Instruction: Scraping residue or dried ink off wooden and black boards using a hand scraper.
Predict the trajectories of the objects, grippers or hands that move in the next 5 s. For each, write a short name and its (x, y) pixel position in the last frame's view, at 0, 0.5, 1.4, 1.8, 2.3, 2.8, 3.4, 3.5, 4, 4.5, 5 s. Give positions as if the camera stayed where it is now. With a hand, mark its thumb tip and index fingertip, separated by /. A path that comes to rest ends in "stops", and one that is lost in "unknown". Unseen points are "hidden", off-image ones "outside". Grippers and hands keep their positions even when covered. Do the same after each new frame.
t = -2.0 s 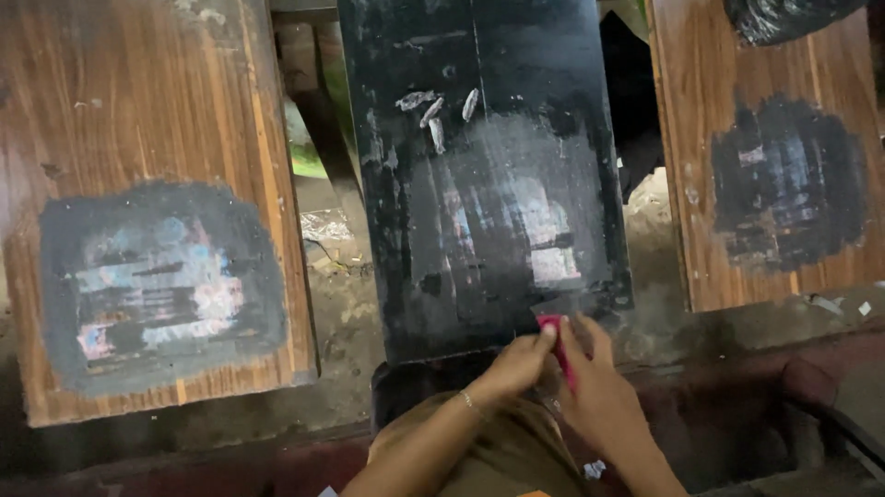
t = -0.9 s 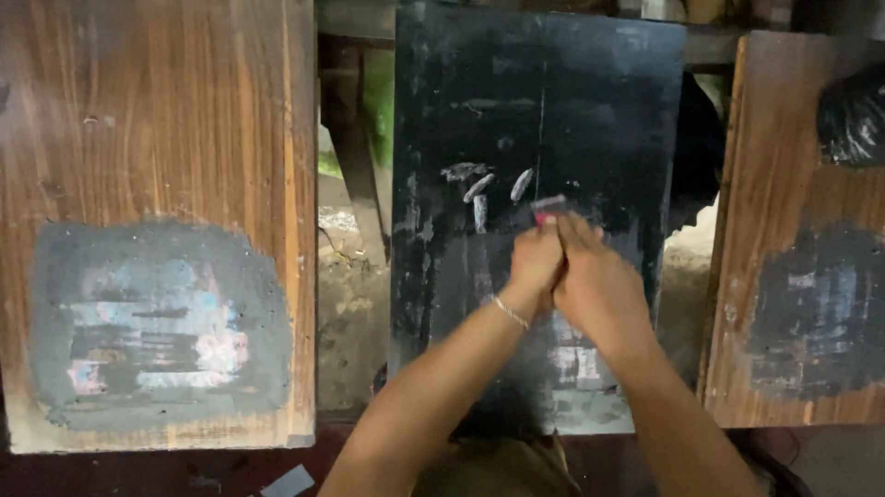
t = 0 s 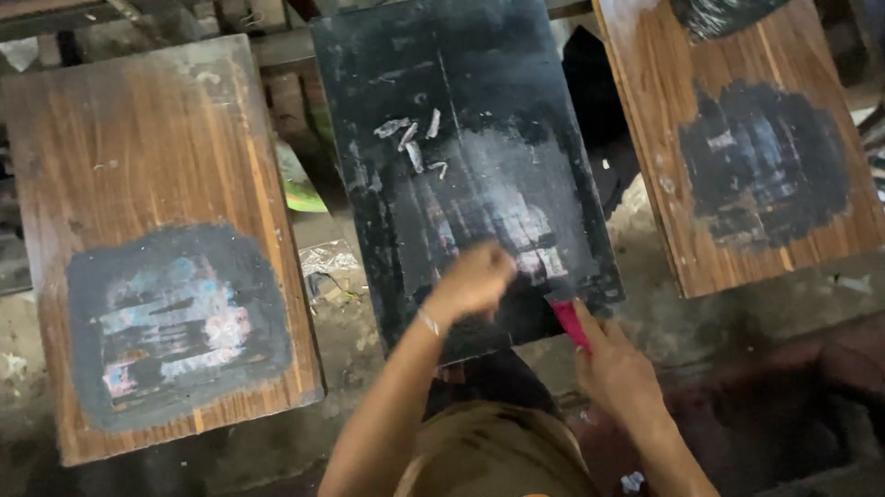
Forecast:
pink hand scraper: (566, 316) (547, 304) (457, 134) (546, 249) (571, 310) (549, 252) (479, 122) (494, 134) (601, 298) (574, 251) (517, 147)
left hand: (508, 263)/(510, 272) (547, 304)/(580, 314) (475, 129)/(492, 146) (480, 157)/(493, 149) (578, 313)/(591, 333) (553, 256)/(572, 259) (493, 116)/(502, 132) (496, 103)/(507, 113) (577, 269)/(566, 313) (585, 253)/(606, 260) (521, 152)/(540, 163)
right hand: (580, 354)/(580, 301) (572, 344)/(556, 298) (474, 152)/(467, 131) (553, 264)/(553, 224) (583, 335)/(578, 302) (575, 283)/(554, 240) (509, 138)/(487, 113) (501, 151)/(485, 112) (611, 319)/(604, 277) (603, 281)/(583, 253) (543, 163)/(518, 147)

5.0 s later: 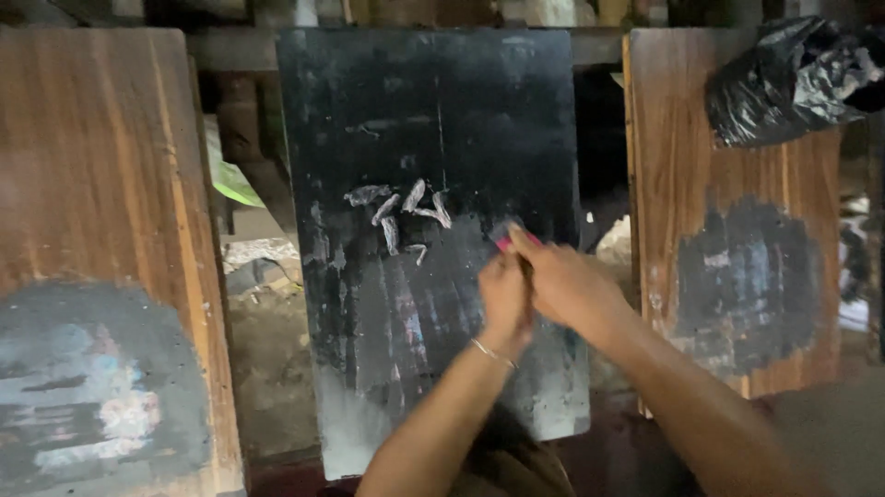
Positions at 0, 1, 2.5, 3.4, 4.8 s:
pink hand scraper: (512, 243) (593, 432) (578, 325) (521, 276) (488, 262)
bunch of dried ink scrapings: (400, 211) (400, 211) (400, 211) (400, 211) (391, 227)
left hand: (514, 246)/(532, 262) (569, 432)/(563, 462) (472, 193)/(508, 218) (532, 275)/(548, 278) (456, 262)/(421, 232)
right hand: (538, 278)/(512, 247) (599, 461)/(603, 411) (581, 349)/(591, 287) (550, 308)/(537, 279) (502, 285)/(497, 247)

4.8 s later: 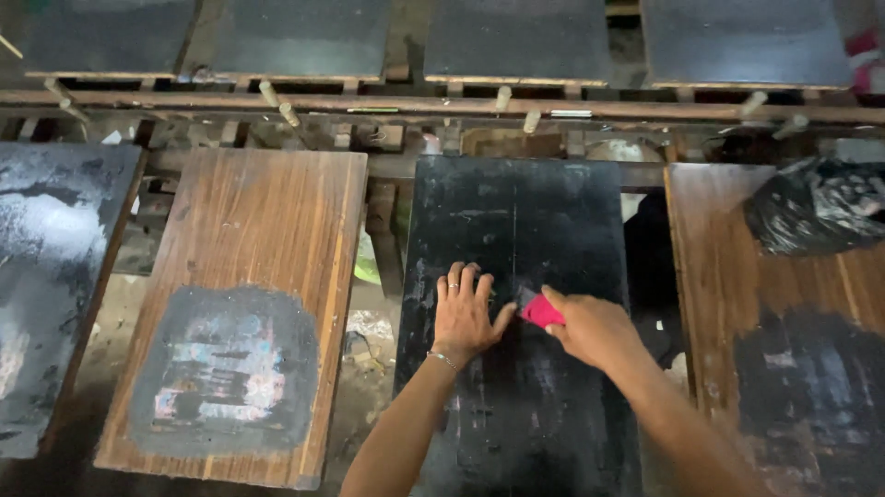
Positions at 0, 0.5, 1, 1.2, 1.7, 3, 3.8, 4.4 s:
pink hand scraper: (539, 311) (585, 366) (753, 391) (817, 398) outside outside (884, 160) (643, 222)
black plastic bag: (817, 206) (817, 206) (817, 206) (817, 206) (817, 206) (855, 212) (685, 212) (538, 213)
bunch of dried ink scrapings: (467, 284) (475, 303) (504, 278) (719, 219) outside hidden hidden hidden
left hand: (514, 308)/(489, 283) (516, 325)/(505, 298) (528, 258)/(529, 278) (775, 192)/(759, 203) outside outside (701, 150)/(674, 156) (535, 228)/(522, 225)
right hand: (549, 329)/(548, 301) (590, 384)/(594, 340) (764, 415)/(748, 368) (836, 416)/(811, 375) outside outside (835, 172)/(835, 140) (618, 238)/(633, 219)

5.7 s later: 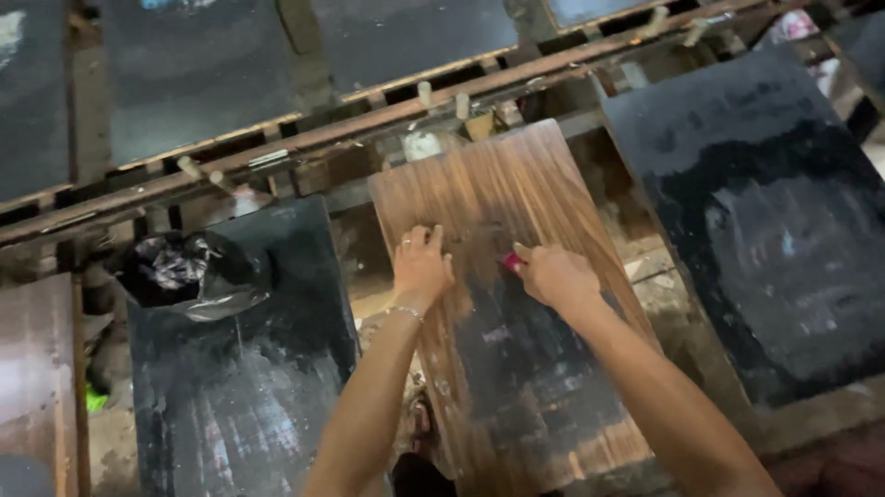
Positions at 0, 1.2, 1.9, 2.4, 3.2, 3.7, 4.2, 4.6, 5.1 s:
pink hand scraper: (513, 262) (377, 252) (300, 297) (378, 408) outside outside outside outside (296, 455)
left hand: (448, 259)/(438, 231) (345, 247)/(351, 244) (129, 276)/(175, 265) (120, 311)/(148, 291) outside outside outside (116, 347)/(124, 335) (153, 260)/(141, 271)
right hand: (510, 267)/(523, 263) (388, 257)/(371, 229) (286, 312)/(320, 275) (363, 438)/(387, 367) outside outside outside outside/(216, 494) (296, 476)/(300, 433)

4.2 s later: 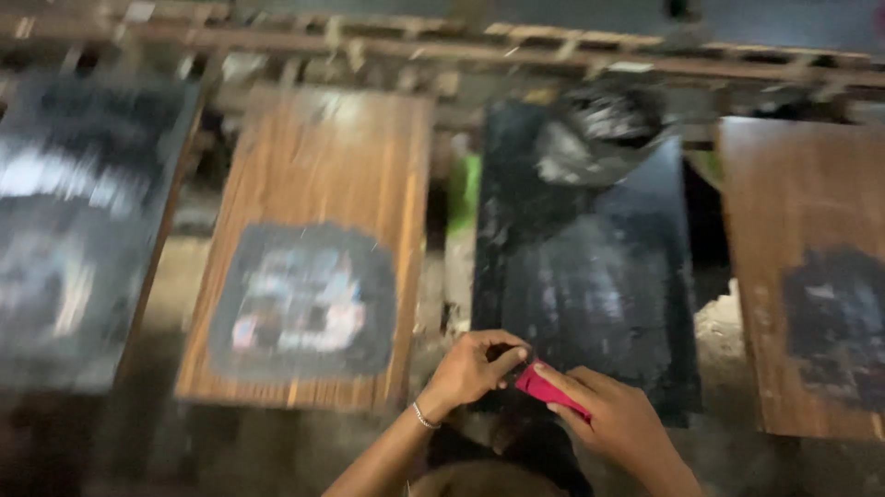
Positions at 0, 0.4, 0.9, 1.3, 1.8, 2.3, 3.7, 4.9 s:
pink hand scraper: (542, 385) (683, 327) (742, 306) (673, 296) (614, 219) (631, 218) (662, 226) (639, 243)
left hand: (526, 349)/(528, 360) (635, 156)/(629, 150) (662, 99)/(636, 106) (635, 97)/(670, 78) (582, 198)/(588, 185) (527, 256)/(528, 245) (487, 255)/(490, 243) (508, 234)/(506, 225)
right hand: (557, 407)/(538, 363) (677, 345)/(690, 308) (737, 324)/(752, 289) (688, 314)/(676, 280) (625, 233)/(610, 223) (649, 227)/(626, 222) (681, 228)/(658, 229) (650, 253)/(633, 245)

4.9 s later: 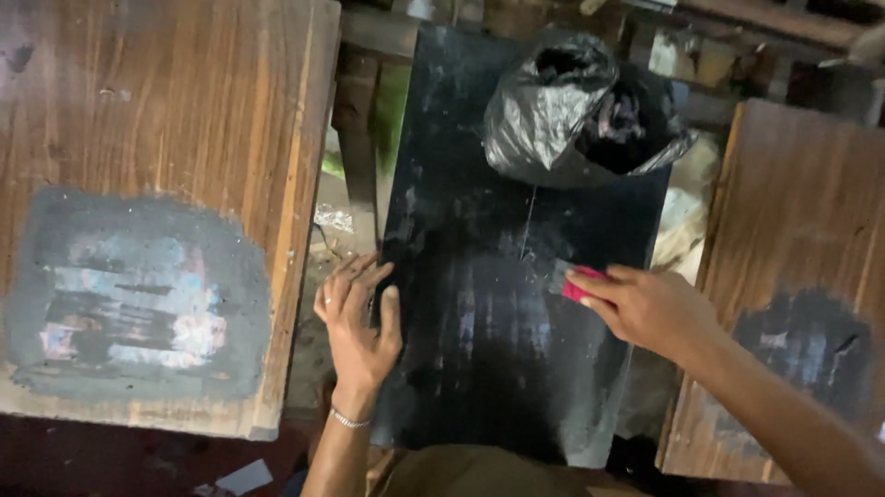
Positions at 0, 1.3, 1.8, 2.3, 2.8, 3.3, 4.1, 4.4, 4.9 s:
pink hand scraper: (578, 283) (429, 258) (584, 218) (739, 223) (713, 240) (631, 58) (212, 63) (194, 133) (267, 443)
black plastic bag: (581, 113) (581, 113) (581, 113) (581, 113) (581, 113) (583, 90) (236, 82) (241, 96) (241, 96)
left hand: (395, 286)/(396, 268) (395, 238)/(387, 217) (578, 210)/(559, 197) (623, 135)/(626, 124) (652, 98)/(647, 55) (559, 86)/(555, 69) outside outside (255, 453)/(277, 468)
right hand: (586, 302)/(570, 282) (439, 281)/(429, 259) (578, 244)/(580, 210) (714, 245)/(760, 205) (683, 257)/(762, 203) (612, 70)/(613, 92) (169, 57)/(185, 35) (159, 135)/(171, 94) (277, 476)/(256, 429)

